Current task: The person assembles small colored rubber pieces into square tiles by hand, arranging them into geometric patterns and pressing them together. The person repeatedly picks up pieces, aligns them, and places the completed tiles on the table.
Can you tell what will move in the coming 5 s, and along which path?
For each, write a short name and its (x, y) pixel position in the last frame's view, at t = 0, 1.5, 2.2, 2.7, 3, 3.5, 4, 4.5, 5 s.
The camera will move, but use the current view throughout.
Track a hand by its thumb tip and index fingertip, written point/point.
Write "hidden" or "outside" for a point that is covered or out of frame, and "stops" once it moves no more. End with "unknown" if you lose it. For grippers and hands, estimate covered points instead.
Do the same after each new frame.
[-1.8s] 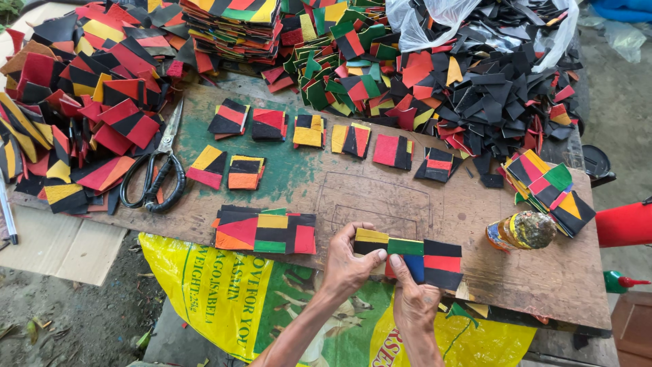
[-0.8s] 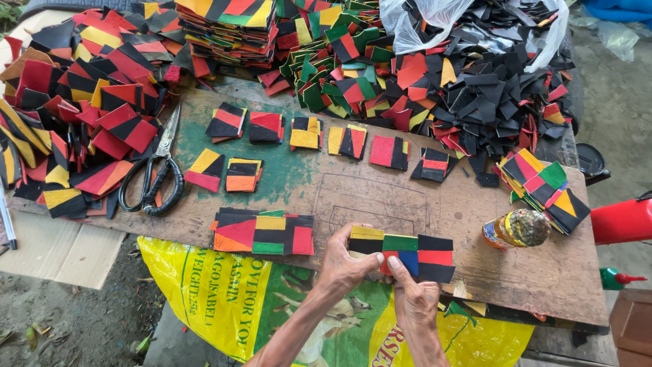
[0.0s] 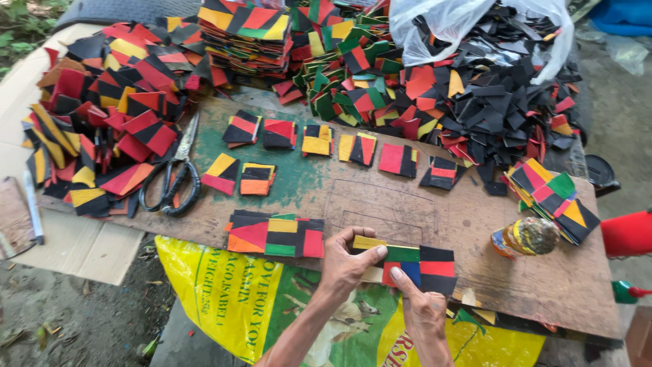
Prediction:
patchwork strip with blue and green center: (403, 264) (279, 234) stops
yellow, black and orange striped tile: (257, 179) (270, 181) (374, 216) (371, 211) (371, 203) (418, 213) (400, 246) (399, 248) (391, 241)
green, red and black tile: hidden hidden hidden hidden (369, 219) (371, 215) (378, 216) (379, 215) (364, 171)
left hand: (385, 249)/(376, 234) (262, 183)/(274, 159) (376, 220)/(390, 187) (342, 200)/(349, 181) (347, 206)/(354, 189) (364, 236)/(370, 211) (368, 232)/(368, 220) (369, 226)/(367, 226) (360, 176)/(358, 172)
right hand: (396, 272)/(406, 261) (310, 256)/(305, 236) (419, 257)/(419, 264) (369, 227)/(376, 200) (378, 214)/(375, 200) (419, 223)/(433, 211) (397, 252)/(394, 239) (396, 253)/(392, 243) (389, 245)/(385, 230)

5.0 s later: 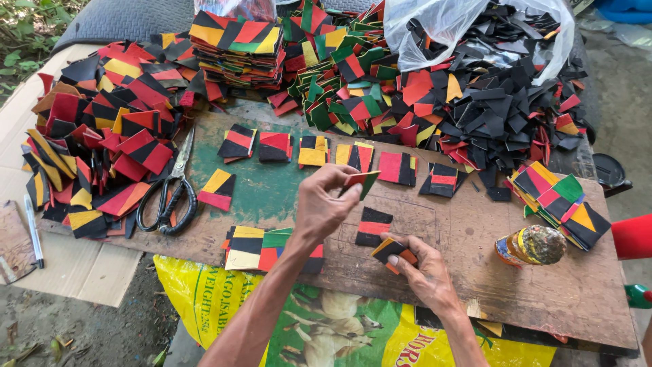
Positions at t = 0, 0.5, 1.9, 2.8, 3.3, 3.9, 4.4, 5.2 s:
yellow, black and orange striped tile: (393, 253) (414, 254) (411, 256) (414, 260) (419, 259) (415, 259) stops
green, red and black tile: (361, 183) (371, 250) (378, 248) (381, 251) (373, 245) (376, 249) stops
left hand: (358, 189)/(355, 184) (379, 253)/(362, 222) (376, 250)/(360, 213) (333, 228)/(364, 215) (372, 255)/(360, 231) (382, 256)/(371, 223) (387, 265)/(385, 238) (376, 262)/(382, 235)
right hand: (391, 258)/(387, 242) (415, 258)/(417, 245) (412, 261)/(419, 248) (433, 258)/(421, 243) (425, 259)/(428, 240) (417, 259)/(423, 240) (410, 260)/(419, 239) (410, 259)/(418, 238)

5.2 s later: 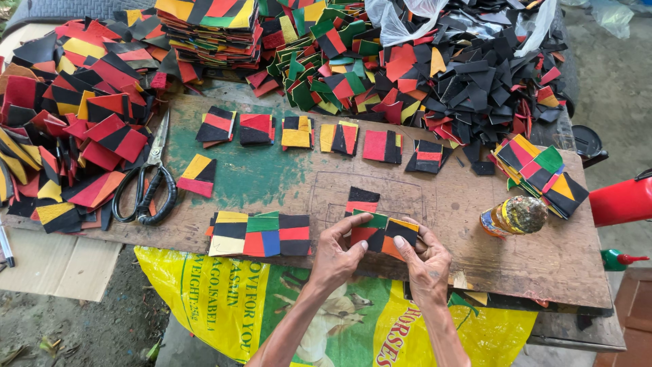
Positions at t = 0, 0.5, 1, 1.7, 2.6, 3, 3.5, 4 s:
yellow, black and orange striped tile: (400, 240) (400, 240) (398, 237) (398, 239) (398, 247) (397, 249) (394, 254) (394, 257)
left hand: (364, 244)/(369, 217) (369, 246)/(371, 217) (370, 245)/(370, 217) (376, 242)/(368, 214) (378, 242)/(373, 220) stops
right hand: (397, 240)/(405, 218) (397, 240)/(405, 219) (393, 249)/(415, 217) (386, 250)/(400, 226) (391, 249)/(397, 235) (390, 249)/(396, 235) (399, 246)/(405, 225) (392, 243)/(393, 231)

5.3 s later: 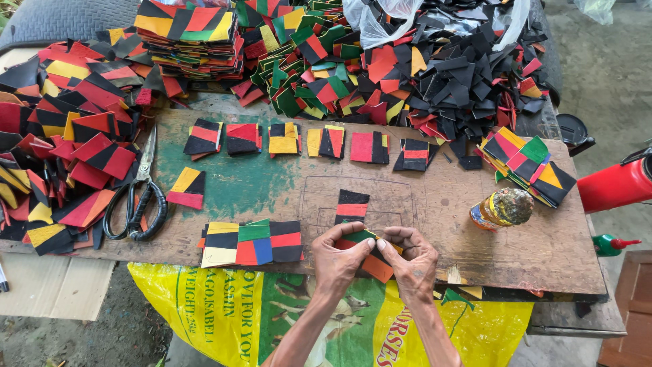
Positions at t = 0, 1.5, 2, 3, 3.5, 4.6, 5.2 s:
yellow, black and orange striped tile: (383, 260) (388, 253) (388, 245) (429, 236) (437, 233) (423, 234) (423, 234)
green, red and black tile: (357, 244) (358, 243) (356, 242) (394, 225) (405, 224) (390, 227) (390, 226)
black tile with red stripe: (351, 208) (351, 208) (351, 208) (354, 211) (345, 187) (356, 221) (356, 222)
left hand: (372, 241)/(362, 226) (366, 240)/(363, 222) (363, 238)/(358, 219) (355, 213)/(348, 182) (336, 207)/(343, 202) (362, 238)/(359, 214) (362, 240)/(360, 215)
right hand: (381, 243)/(387, 231) (376, 245)/(374, 242) (378, 248)/(376, 246) (403, 239)/(409, 229) (406, 236)/(414, 230) (389, 237)/(400, 229) (388, 238)/(398, 231)

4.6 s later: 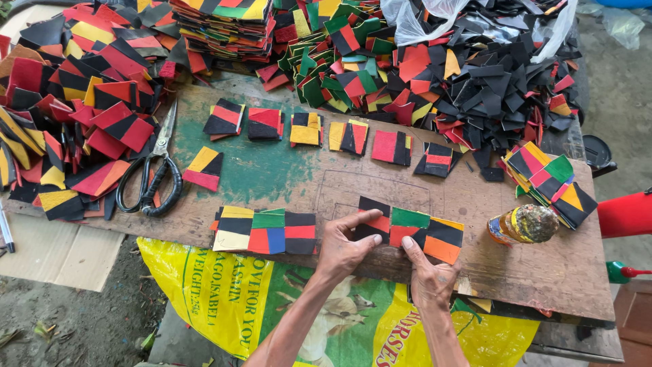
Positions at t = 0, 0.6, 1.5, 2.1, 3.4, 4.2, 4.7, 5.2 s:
yellow, black and orange striped tile: (443, 241) (443, 240) (442, 247) (434, 271) (425, 275) (424, 281) stops
green, red and black tile: (410, 229) (410, 229) (407, 231) (405, 255) (399, 257) (398, 262) stops
black tile with red stripe: (373, 220) (373, 221) (372, 221) (371, 239) (369, 239) (368, 242) stops
left hand: (380, 238)/(379, 214) (380, 240)/(380, 214) (386, 235)/(379, 214) (385, 255)/(380, 234) (379, 252)/(378, 235) (384, 252)/(379, 230) stops
right hand: (408, 240)/(420, 233) (407, 241)/(417, 235) (399, 250)/(413, 240) (409, 256)/(413, 225) (394, 258)/(394, 231) stops

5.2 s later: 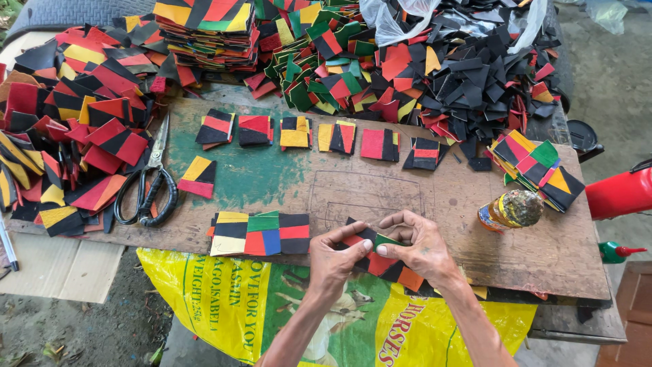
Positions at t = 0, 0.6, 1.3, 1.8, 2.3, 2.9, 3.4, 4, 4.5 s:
yellow, black and orange striped tile: (413, 274) (412, 274) (411, 274) (409, 273) (411, 274) (408, 235) (429, 234) stops
green, red and black tile: (386, 258) (385, 258) (384, 258) (382, 256) (390, 258) (383, 230) (394, 233) (393, 237) (389, 239)
black tile with red stripe: (354, 239) (353, 238) (352, 240) (353, 237) (361, 241) (351, 225) (358, 230) (358, 236) (354, 240)
left hand: (370, 245)/(365, 225) (371, 241)/(365, 226) (370, 242)/(364, 226) (369, 241)/(365, 233) (373, 255)/(369, 234) (357, 236)/(355, 212) (368, 240)/(363, 219) (369, 236)/(335, 200) (368, 236)/(351, 209)
right hand: (380, 252)/(382, 227) (381, 245)/(382, 232) (380, 244)/(381, 233) (380, 246)/(382, 223) (381, 257)/(377, 217) (430, 259)/(435, 248) (389, 240)/(398, 227) (382, 242)/(392, 233) (377, 243)/(387, 236)

